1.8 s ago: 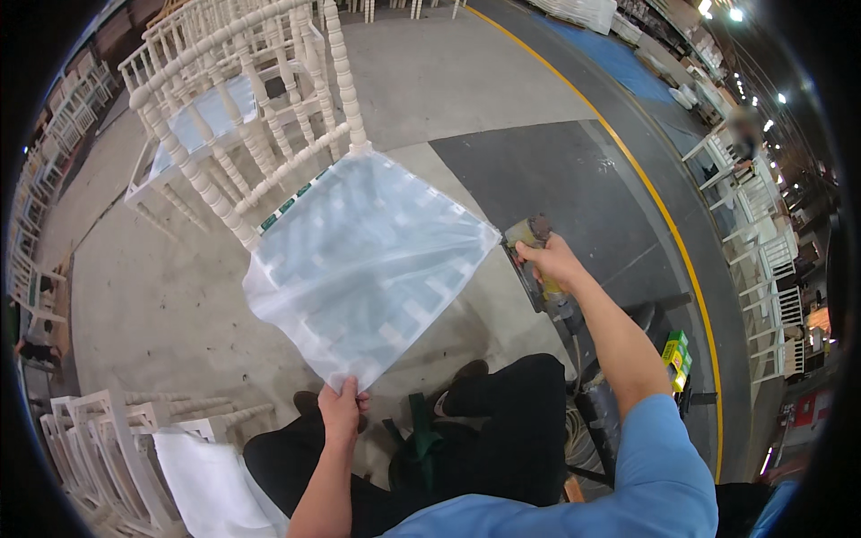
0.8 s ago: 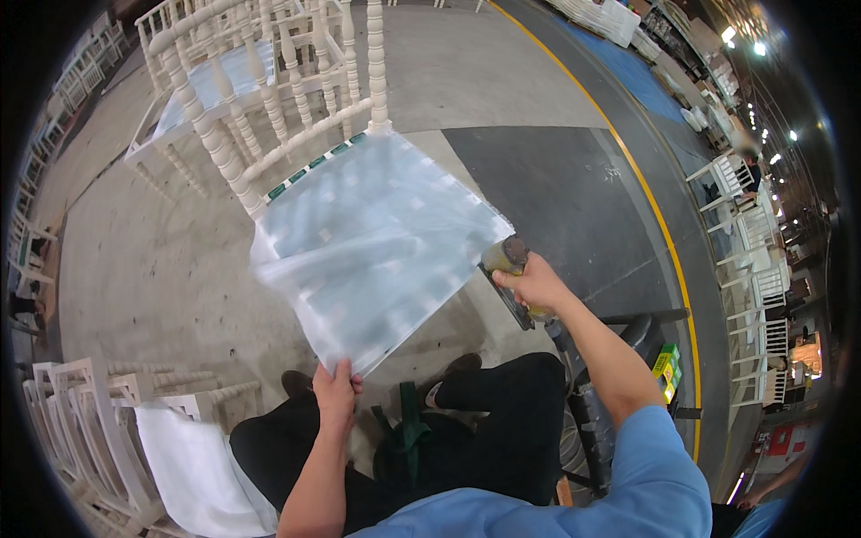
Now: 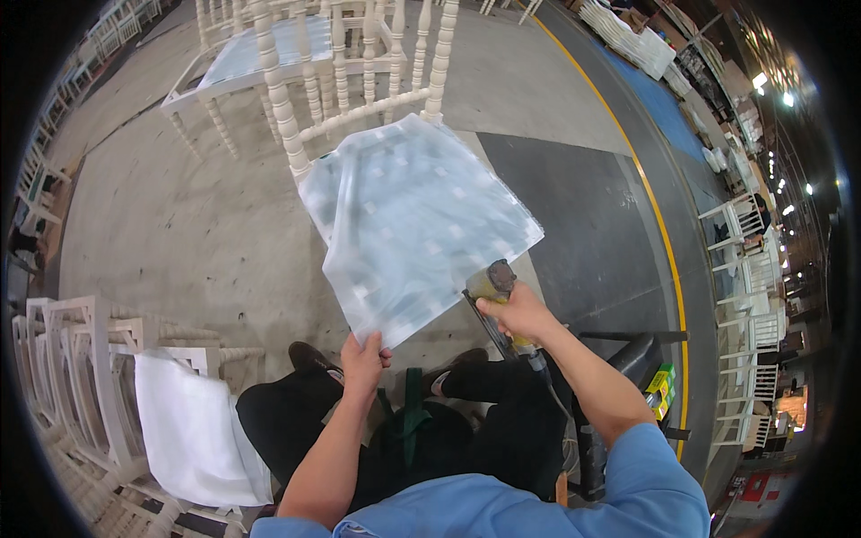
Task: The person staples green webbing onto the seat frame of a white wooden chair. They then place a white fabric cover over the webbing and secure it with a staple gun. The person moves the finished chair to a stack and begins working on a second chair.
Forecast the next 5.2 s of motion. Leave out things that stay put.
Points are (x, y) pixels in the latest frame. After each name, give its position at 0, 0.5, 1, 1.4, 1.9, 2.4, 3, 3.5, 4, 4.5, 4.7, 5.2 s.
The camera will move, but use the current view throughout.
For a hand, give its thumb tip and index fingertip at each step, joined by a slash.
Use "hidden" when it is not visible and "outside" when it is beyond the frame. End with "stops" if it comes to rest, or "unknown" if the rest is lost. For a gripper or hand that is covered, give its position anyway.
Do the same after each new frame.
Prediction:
white wooden spindle-back chair: (370, 140) (370, 140) (370, 140) (370, 140) (353, 149) (330, 203) (349, 215) stops
thin white fabric seat cover: (417, 226) (409, 226) (409, 229) (411, 232) (403, 229) (406, 259) (411, 244) (413, 234) (433, 222) (412, 235) (431, 241) (417, 237)
yellow pneumatic staple gun: (499, 305) (468, 330) (484, 341) (618, 394) (629, 405) stops
left hand: (378, 330)/(379, 326) (381, 329)/(382, 326) (378, 329)/(379, 329) (334, 273)/(329, 278) (337, 256)/(347, 262) (362, 320)/(378, 312) (333, 328)/(333, 345) (309, 283)/(312, 285) (305, 251)/(309, 236) (299, 304)/(292, 292) (435, 336)/(432, 316) (469, 328)/(473, 325)
right hand: (474, 303)/(482, 298) (443, 329)/(453, 322) (463, 338)/(465, 332) (618, 378)/(610, 375) (634, 385)/(642, 382) (484, 299)/(466, 317) (494, 318)/(493, 332) (494, 307)/(494, 317) (489, 298)/(492, 298) (482, 324)/(493, 318) (483, 326)/(493, 321) (490, 340)/(500, 320)

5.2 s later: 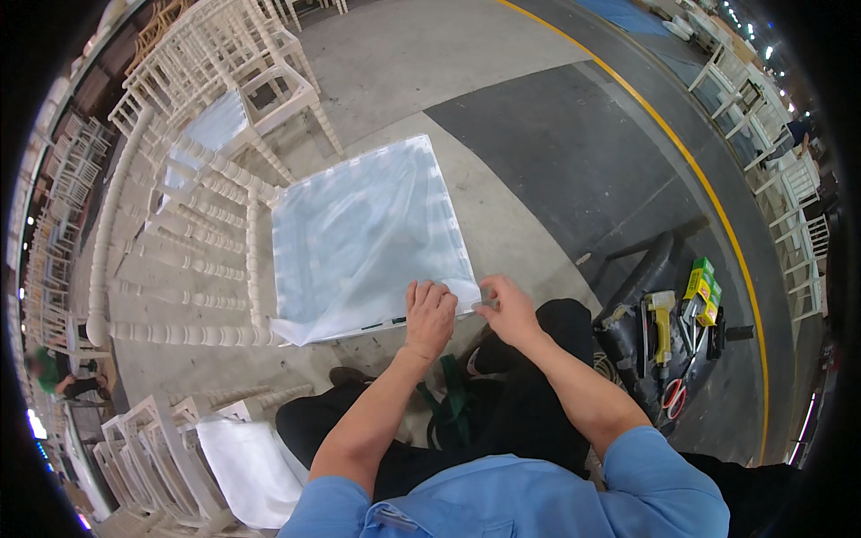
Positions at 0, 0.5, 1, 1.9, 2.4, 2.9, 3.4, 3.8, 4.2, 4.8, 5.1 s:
white wooden spindle-back chair: (272, 262) (272, 262) (272, 262) (272, 262) (272, 262) (272, 262) (272, 262) (261, 268) (282, 254) (366, 159) (366, 159)
thin white fabric seat cover: (367, 242) (366, 239) (367, 240) (371, 242) (365, 244) (367, 246) (367, 244) (364, 242) (390, 264) (430, 234) (422, 237)
yellow pneumatic staple gun: (658, 323) (658, 323) (658, 323) (661, 320) (655, 289) (509, 284) (504, 284) (588, 260) (617, 291) (609, 306) (600, 311)
left hand: (452, 303)/(455, 299) (461, 301)/(461, 296) (462, 306)/(463, 300) (466, 334)/(472, 301) (463, 340)/(467, 304) (468, 339)/(475, 303) (471, 340)/(473, 304) (341, 310)/(345, 321) (333, 318)/(336, 317) (355, 273)/(351, 292) (360, 293)/(360, 306)
right hand: (479, 307)/(483, 284) (478, 298)/(478, 291) (482, 303)/(477, 301) (659, 331)/(672, 324) (640, 298)/(647, 272) (519, 306)/(489, 276) (513, 307)/(485, 274) (574, 290)/(573, 243) (593, 310)/(603, 268) (582, 335)/(593, 280) (576, 343)/(583, 285)

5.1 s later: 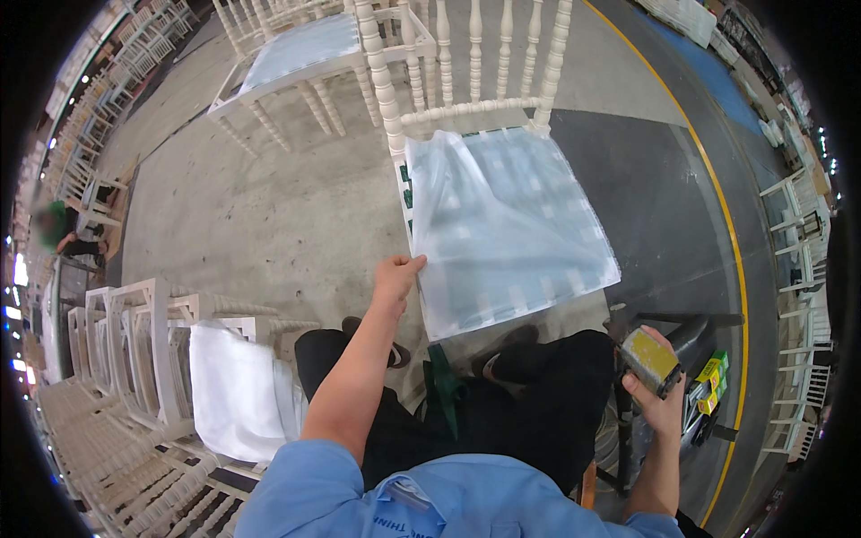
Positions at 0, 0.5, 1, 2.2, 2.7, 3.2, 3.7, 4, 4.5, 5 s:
thin white fabric seat cover: (506, 229) (503, 230) (497, 229) (497, 219) (499, 222) (493, 219) (487, 216) (484, 218) (486, 225) (492, 217)
yellow pneumatic staple gun: (648, 360) (644, 367) (586, 314) (501, 282) (533, 302) (528, 283) (502, 250) (477, 228) (438, 215) (490, 231)
left hand: (425, 256)/(419, 269) (434, 265)/(425, 275) (433, 257)/(424, 265) (436, 210)/(423, 214) (428, 220)/(424, 225) (423, 213)/(416, 220) (420, 209)/(417, 217) (417, 213)/(416, 221) (421, 215)/(421, 220) (426, 197)/(420, 206)
right hand: (622, 380)/(642, 332) (614, 389)/(637, 337) (569, 344)/(571, 282) (500, 307)/(483, 262) (527, 323)/(519, 278) (522, 309)/(513, 261) (498, 277)/(487, 229) (475, 253)/(461, 215) (440, 236)/(427, 211) (489, 256)/(483, 224)

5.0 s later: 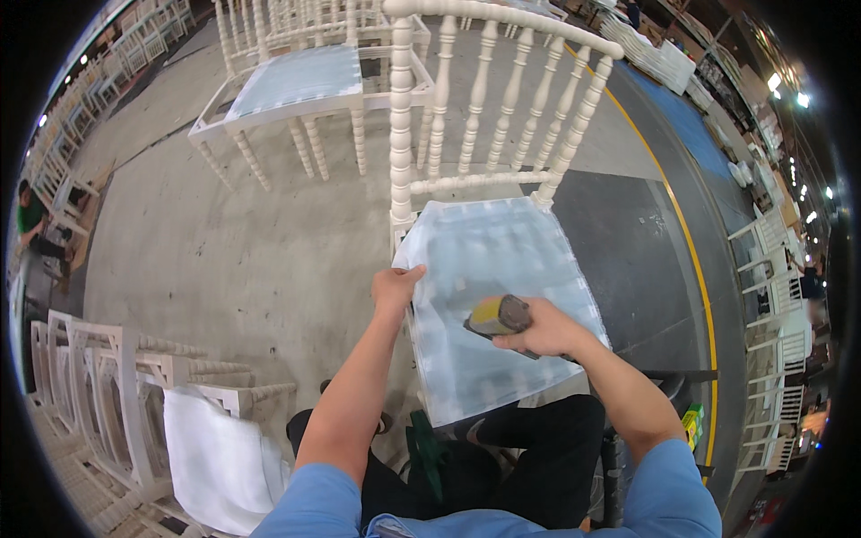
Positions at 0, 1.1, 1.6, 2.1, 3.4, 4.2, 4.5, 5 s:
thin white fabric seat cover: (498, 301) (513, 301) (509, 301) (508, 300) (481, 300) (502, 341) (478, 365) (470, 367)
yellow pneumatic staple gun: (499, 320) (585, 362) (586, 365) (587, 361) (413, 243) (558, 380) (525, 378) (506, 383)
left hand: (423, 270)/(415, 278) (396, 224)/(386, 235) (408, 250)/(404, 259) (413, 250)/(407, 256) (411, 245)/(413, 248) (428, 345)/(410, 341) (402, 378)/(389, 373) (382, 303)/(374, 304)
right hand: (498, 347)/(490, 311) (559, 390)/(560, 347) (562, 395)/(563, 350) (565, 391)/(566, 347) (430, 270)/(423, 247) (533, 353)/(530, 344) (511, 359)/(518, 350) (453, 312)/(452, 275)

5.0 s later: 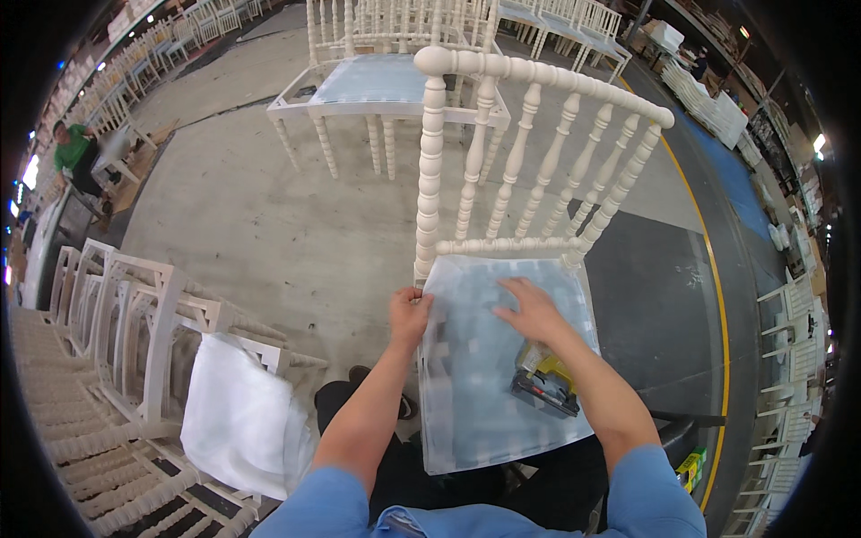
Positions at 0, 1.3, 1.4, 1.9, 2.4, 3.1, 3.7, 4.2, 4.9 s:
yellow pneumatic staple gun: (545, 377) (545, 377) (545, 377) (545, 377) (545, 377) (545, 377) (545, 377) (544, 370) (446, 288)
right hand: (497, 312)/(501, 280) (467, 287)/(469, 267) (458, 291)/(453, 267) (445, 310)/(436, 292) (445, 302)/(447, 296) (446, 292)/(446, 289) (450, 279)/(452, 268) (545, 381)/(553, 355) (454, 306)/(464, 292)

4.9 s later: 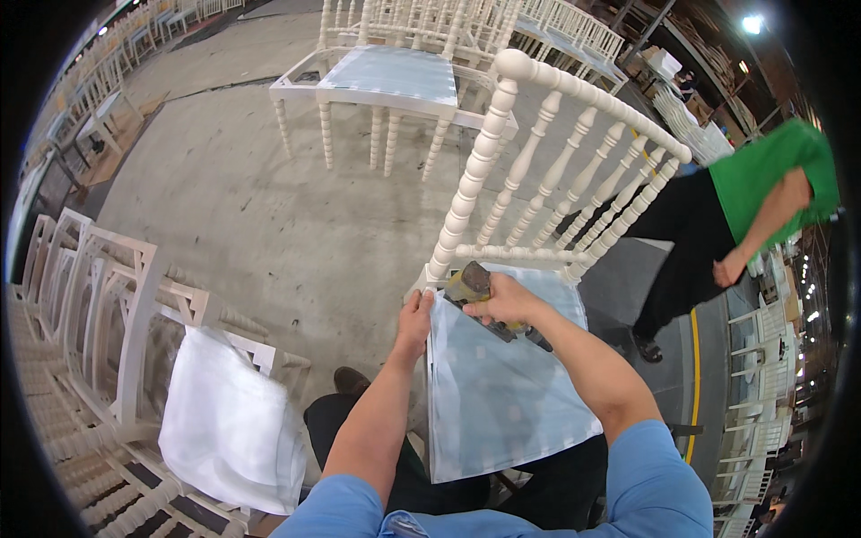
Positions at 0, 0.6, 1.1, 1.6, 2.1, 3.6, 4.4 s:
white wooden spindle-back chair: (511, 269) (511, 269) (515, 270) (378, 239) (440, 269) (551, 310) (551, 310)
thin white fabric seat cover: (506, 373) (501, 372) (507, 368) (452, 304) (529, 268) (564, 271) (544, 276)
yellow pneumatic staple gun: (476, 295) (462, 289) (604, 375) (643, 398) (653, 420) (646, 389) (610, 363)
left hand: (429, 288)/(426, 286) (421, 286)/(426, 286) (438, 327)/(435, 333) (379, 329)/(392, 324) (478, 386)/(472, 382) (555, 362)/(574, 337) (544, 374)/(556, 348)
right hand: (463, 312)/(470, 299) (446, 312)/(445, 283) (559, 386)/(561, 363) (610, 410)/(616, 386) (615, 435)/(626, 403) (604, 388)/(604, 381) (576, 361)/(580, 359)

